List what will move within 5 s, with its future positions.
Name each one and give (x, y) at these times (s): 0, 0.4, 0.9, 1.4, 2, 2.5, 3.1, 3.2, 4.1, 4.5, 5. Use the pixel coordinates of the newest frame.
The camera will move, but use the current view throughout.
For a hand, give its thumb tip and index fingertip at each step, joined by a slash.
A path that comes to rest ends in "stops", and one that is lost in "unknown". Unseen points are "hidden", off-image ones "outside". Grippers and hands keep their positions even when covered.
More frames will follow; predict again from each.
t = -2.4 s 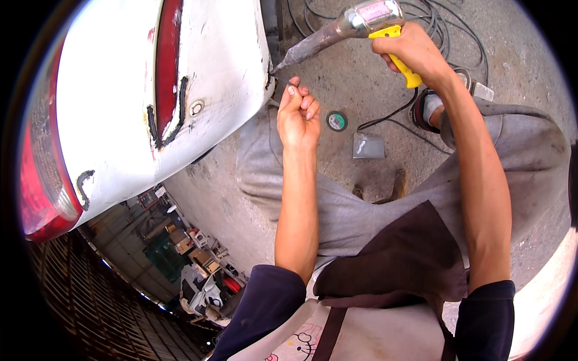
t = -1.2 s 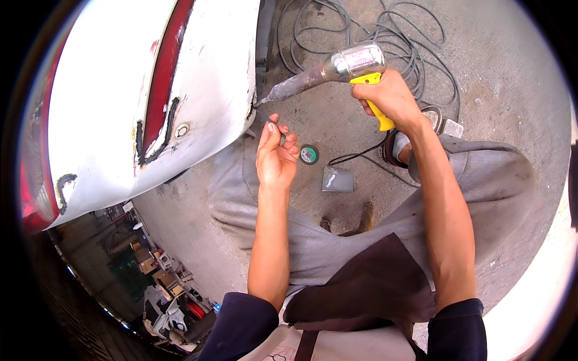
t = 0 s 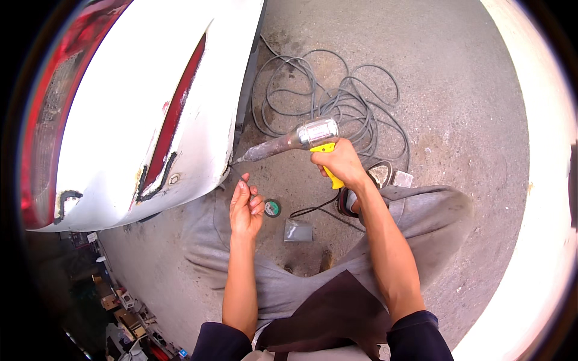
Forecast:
hot air welding gun with yellow handle: (303, 138) (311, 134) (318, 121) (313, 120) (315, 127) (310, 134) (314, 133) (313, 136) (309, 137) (310, 136) (304, 137)
left hand: (240, 183)/(246, 174) (238, 178)/(247, 174) (243, 179)/(243, 171) (241, 185)/(243, 173) (244, 183)/(247, 176) (243, 187)/(246, 178) (252, 186)/(256, 176) (252, 186)/(255, 177) (253, 183)/(257, 174) (253, 183)/(258, 174) (249, 182)/(253, 172)
right hand: (315, 159)/(317, 160) (322, 152)/(325, 156) (323, 141)/(325, 145) (318, 142)/(318, 143) (323, 149)/(325, 154) (321, 155)/(324, 159) (326, 155)/(329, 158) (326, 157)/(328, 160) (322, 158)/(326, 161) (324, 156)/(328, 160) (317, 158)/(319, 158)

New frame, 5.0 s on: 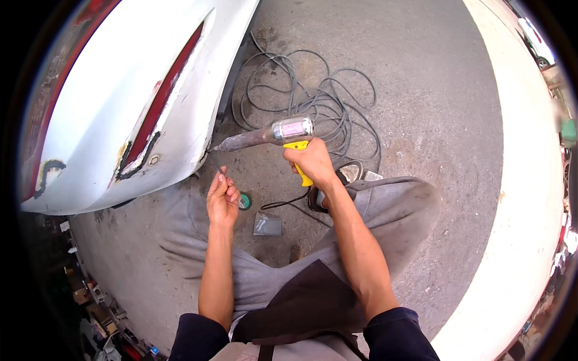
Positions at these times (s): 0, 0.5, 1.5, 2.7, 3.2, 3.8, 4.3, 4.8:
hot air welding gun with yellow handle: (275, 134) (295, 122) (278, 131) stops
right hand: (287, 155)/(289, 155) (287, 140)/(290, 144) (287, 152)/(289, 154) stops

